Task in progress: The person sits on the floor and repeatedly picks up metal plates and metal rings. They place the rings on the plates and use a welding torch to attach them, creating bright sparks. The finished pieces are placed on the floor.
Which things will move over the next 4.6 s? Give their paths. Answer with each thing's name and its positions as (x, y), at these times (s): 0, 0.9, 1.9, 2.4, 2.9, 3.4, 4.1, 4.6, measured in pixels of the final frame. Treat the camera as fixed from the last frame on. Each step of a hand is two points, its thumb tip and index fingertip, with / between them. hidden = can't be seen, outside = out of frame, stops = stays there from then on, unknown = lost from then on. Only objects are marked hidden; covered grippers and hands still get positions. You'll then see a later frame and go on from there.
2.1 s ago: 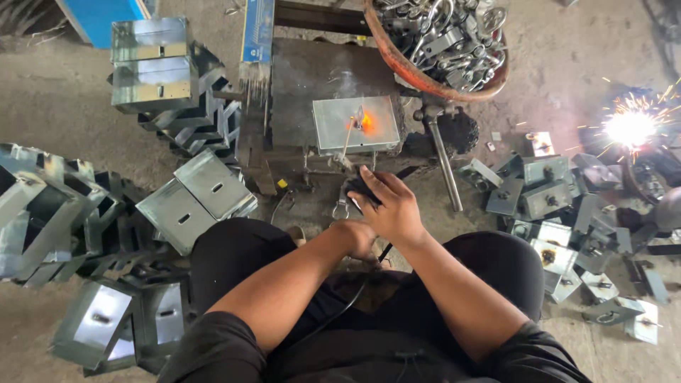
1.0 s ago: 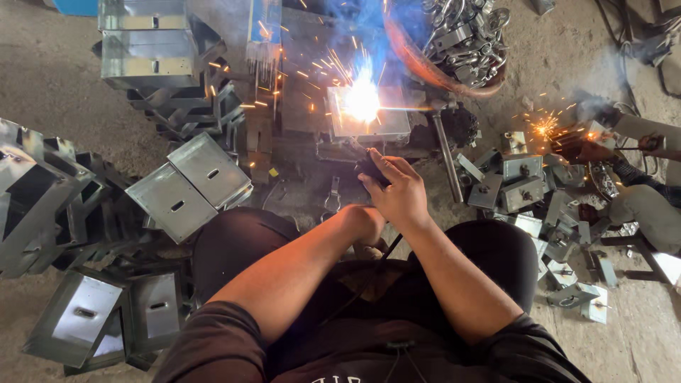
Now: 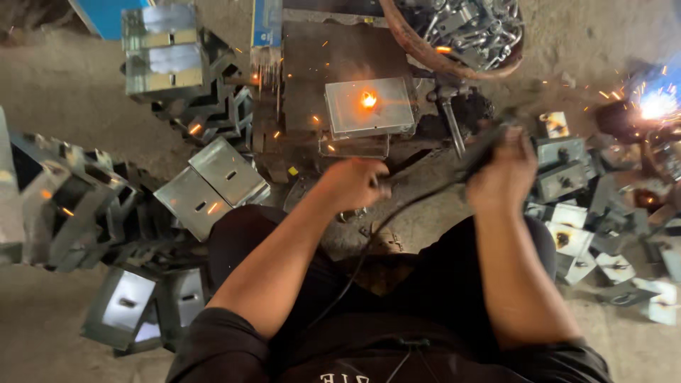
black welding electrode holder: (484, 149) (539, 283) hidden hidden hidden hidden (570, 266) (570, 266)
metal plate with welded ring: (369, 106) (407, 132) (457, 172) (467, 180) stops
slotted metal tray plate: (120, 305) hidden hidden (111, 312) (128, 304) (352, 158) (398, 153) (398, 153)
left hand: (385, 196)/(382, 173) (402, 161)/(429, 114) (233, 225)/(228, 205) (170, 300)/(148, 287) (128, 294)/(123, 299) (343, 152)/(336, 153) (466, 28)/outside (469, 11)/outside
right hand: (514, 129)/(497, 128) (560, 283)/(540, 299) (612, 217)/(603, 225) unknown

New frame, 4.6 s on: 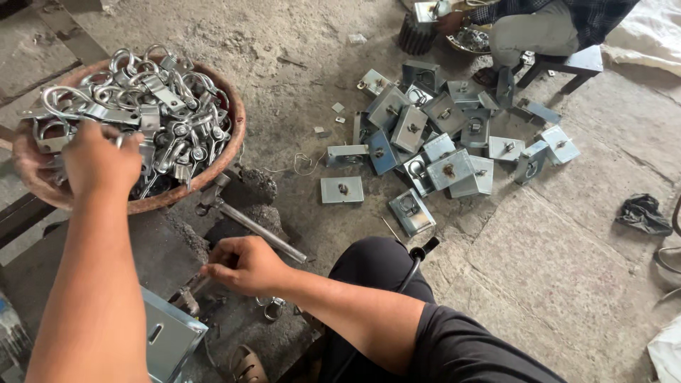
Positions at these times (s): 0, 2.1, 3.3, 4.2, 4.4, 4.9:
black welding electrode holder: (424, 249) (424, 249) (424, 249) (424, 249) (424, 249) (434, 265)
slotted metal tray plate: (168, 335) (150, 326) (147, 335) (114, 280) stops
metal ring with tab: (90, 115) (119, 316) (120, 335) (102, 282) (104, 284) (102, 290)
metal-handled hammer: (253, 226) (301, 362) (214, 272) (226, 237) stops
left hand: (138, 138)/(113, 140) (96, 304)/(97, 301) (92, 328)/(80, 323) (107, 282)/(89, 278) (104, 281)/(97, 287) (102, 283)/(92, 286)
right hand: (203, 272)/(212, 269) (288, 348)/(305, 326) (248, 283)/(248, 257) (298, 223)/(299, 194) (387, 219)/(398, 198) (440, 241)/(427, 256)

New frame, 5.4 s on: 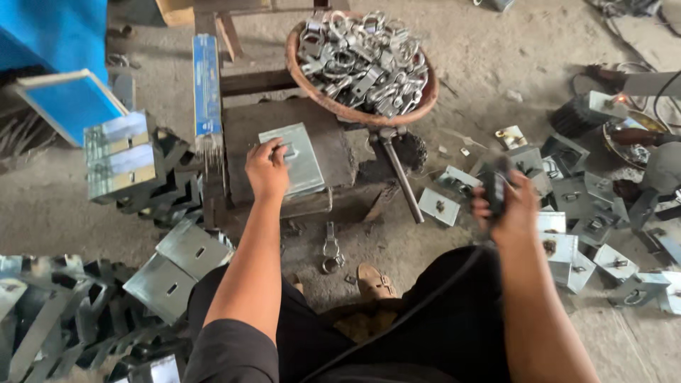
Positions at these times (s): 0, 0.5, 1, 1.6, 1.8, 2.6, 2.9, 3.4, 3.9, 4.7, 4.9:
black welding electrode holder: (494, 191) (382, 170) (382, 170) (357, 183) (355, 183) (352, 185) (350, 182) (368, 172) (384, 168) (419, 181) (412, 177)
metal ring with tab: (285, 152) (286, 151) (287, 151) (288, 152) (288, 152) hidden hidden (289, 156) (281, 159) (284, 175) (287, 175)
left hand: (283, 149)/(280, 142) (283, 148)/(282, 145) (282, 149)/(281, 146) (282, 149)/(281, 147) (282, 150)/(281, 148) (278, 150)/(281, 148) (275, 152)/(278, 146) (281, 151)/(285, 150) (285, 174)/(251, 165) (260, 203)/(311, 184) (261, 203)/(313, 187)
right hand: (512, 176)/(491, 175) (371, 200)/(397, 156) (379, 205)/(401, 163) (348, 217)/(368, 176) (346, 218)/(366, 176) (345, 220)/(363, 177) (344, 220)/(361, 176) (365, 201)/(385, 168) (389, 179)/(395, 155) (416, 168)/(411, 151) (410, 172)/(406, 151)

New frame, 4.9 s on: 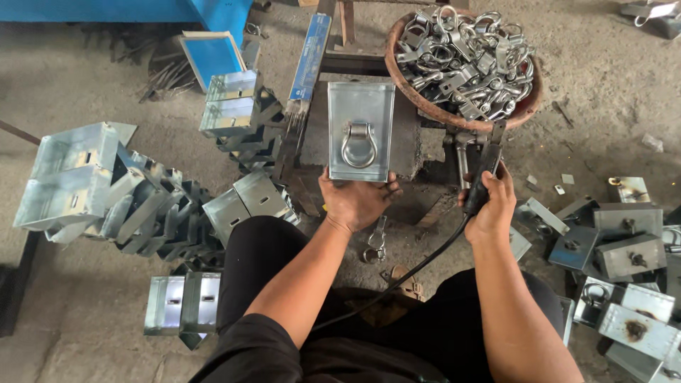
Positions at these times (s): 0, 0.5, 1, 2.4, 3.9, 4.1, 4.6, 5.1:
black welding electrode holder: (485, 172) (464, 164) (452, 177) hidden (580, 347) stops
slotted metal tray plate: (360, 131) (373, 151) (369, 152) (367, 115) (356, 132) (358, 133) (368, 150) (369, 149)
metal ring with tab: (359, 145) (373, 147) (370, 150) (361, 132) (372, 137) (376, 140) (370, 147) (370, 145)
metal-handled hammer: (463, 168) (463, 168) (463, 168) (463, 168) (394, 134) (432, 139) (465, 174) (468, 186)
left hand: (327, 165)/(380, 163) (343, 176)/(344, 119) (335, 186)/(338, 125) (322, 133)/(356, 130) (356, 149)/(364, 64) (357, 150)/(371, 72) (335, 179)/(332, 120) (333, 177)/(332, 133)
right hand: (488, 177)/(491, 155) (457, 185)/(471, 166) (432, 193)/(451, 173) (546, 218)/(563, 211) (407, 168)/(410, 134) (440, 183)/(445, 149) (469, 207)/(470, 183) (585, 273)/(618, 276)

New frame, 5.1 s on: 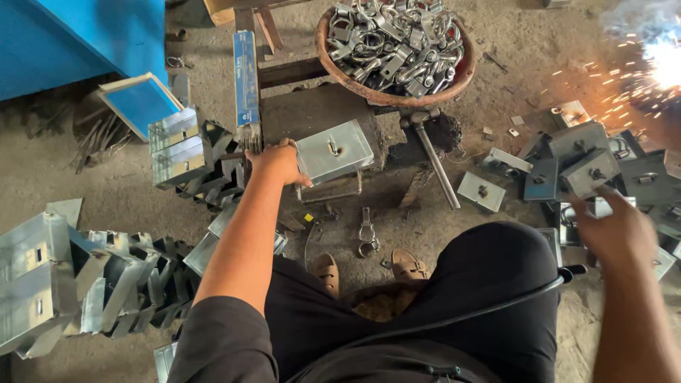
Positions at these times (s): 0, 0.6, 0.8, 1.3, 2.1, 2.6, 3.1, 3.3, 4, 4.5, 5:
black welding electrode holder: (572, 272) (596, 190) (473, 186) (416, 171) (410, 168) (410, 169) (409, 170) (413, 171) (358, 205) (301, 212) (286, 212)
left hand: (308, 188)/(292, 145) (309, 187)/(289, 140) (308, 188)/(287, 139) (306, 191)/(287, 142) (301, 190)/(285, 141) (303, 190)/(285, 141) (299, 191)/(285, 142) (304, 191)/(286, 141) (383, 241)/(373, 228) (387, 252)/(389, 240) (382, 263)/(374, 239)
right hand: (563, 204)/(590, 198) (595, 182)/(587, 167) (476, 157)/(466, 151) (398, 188)/(409, 164) (400, 186)/(402, 167) (402, 185)/(401, 168) (402, 186)/(401, 168) (405, 181)/(408, 163) (380, 223)/(375, 197) (346, 224)/(339, 201) (345, 219)/(338, 194)

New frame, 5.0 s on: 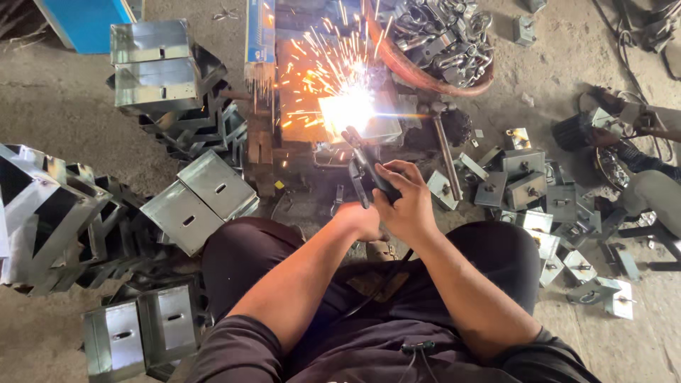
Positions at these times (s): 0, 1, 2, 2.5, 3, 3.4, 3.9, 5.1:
black welding electrode holder: (372, 172) (373, 169) (368, 180) (366, 185) (480, 186) (519, 267) (508, 292) hidden
slotted metal tray plate: (360, 117) (360, 117) (360, 117) (360, 117) (360, 117) (338, 130) (365, 164) hidden
metal ring with tab: (362, 119) (362, 119) (362, 119) (362, 119) (362, 119) (340, 127) (381, 179) hidden
left hand: (384, 241)/(374, 218) (383, 243)/(377, 217) (374, 252)/(365, 239) (375, 256)/(369, 235) (355, 223)/(350, 189) (310, 168)/(304, 108) (374, 174)/(399, 137) (169, 274)/(154, 266)
right hand: (378, 193)/(377, 166) (380, 192)/(380, 166) (373, 198)/(373, 175) (368, 202)/(368, 179) (492, 183)/(482, 168) (543, 258)/(529, 253) (524, 291)/(509, 305) (463, 173)/(465, 179)

